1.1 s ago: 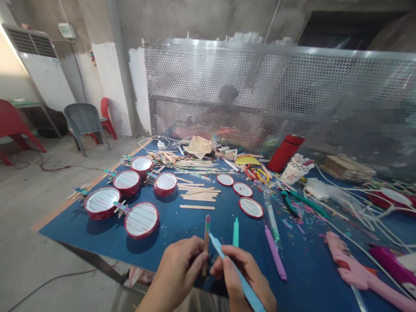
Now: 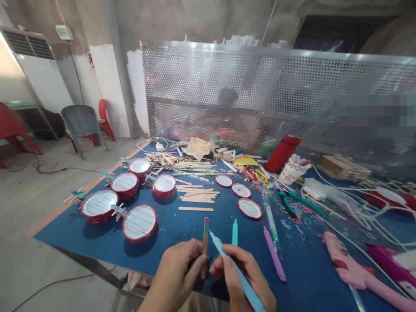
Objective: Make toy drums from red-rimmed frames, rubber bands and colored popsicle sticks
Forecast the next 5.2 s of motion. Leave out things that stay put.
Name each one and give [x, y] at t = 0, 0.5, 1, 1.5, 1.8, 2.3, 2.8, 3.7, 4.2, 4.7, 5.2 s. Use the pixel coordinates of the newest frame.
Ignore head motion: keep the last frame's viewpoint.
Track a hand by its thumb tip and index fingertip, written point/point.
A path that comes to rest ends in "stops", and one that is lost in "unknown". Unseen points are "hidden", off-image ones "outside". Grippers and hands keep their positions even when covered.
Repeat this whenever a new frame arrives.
light blue marker: [237, 272] [239, 273] [237, 273] [236, 273] [240, 273] [237, 275] [235, 276] [253, 270] [272, 256] [265, 239] [265, 239]
teal green marker: [235, 234] [235, 234] [235, 234] [235, 234] [235, 234] [235, 234] [235, 234] [235, 234] [235, 234] [232, 243] [232, 246]
right hand: [224, 253]/[220, 248] [226, 253]/[220, 251] [222, 254]/[216, 250] [221, 255]/[216, 249] [225, 254]/[220, 249] [223, 254]/[218, 250] [221, 256]/[216, 252] [231, 256]/[229, 245] [286, 251]/[263, 236] [240, 235]/[230, 234] [239, 240]/[232, 234]

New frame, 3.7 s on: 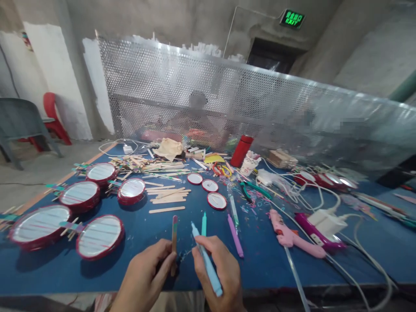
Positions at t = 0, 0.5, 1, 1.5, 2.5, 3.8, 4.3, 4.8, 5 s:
light blue marker: [206, 258] [228, 246] [215, 237] stops
purple marker: [235, 237] [235, 237] [235, 237] [235, 237] [235, 237] [232, 229] [228, 229] [213, 266] [201, 279]
teal green marker: [204, 226] [204, 226] [200, 239] [200, 242] [205, 245] [197, 236] stops
left hand: [175, 251]/[174, 265] [176, 253]/[173, 266] [172, 251]/[171, 266] [173, 251]/[171, 266] [173, 252]/[171, 269] [174, 251]/[172, 267] [171, 252]/[170, 268] [172, 254]/[172, 270] [172, 257]/[171, 274]
right hand: [198, 251]/[195, 241] [243, 235]/[227, 226] [208, 229]/[200, 230] [207, 234]/[201, 231] [207, 243]/[200, 235] [232, 226]/[232, 221] [229, 224]/[228, 219] [217, 243]/[214, 229] [204, 254]/[202, 244]

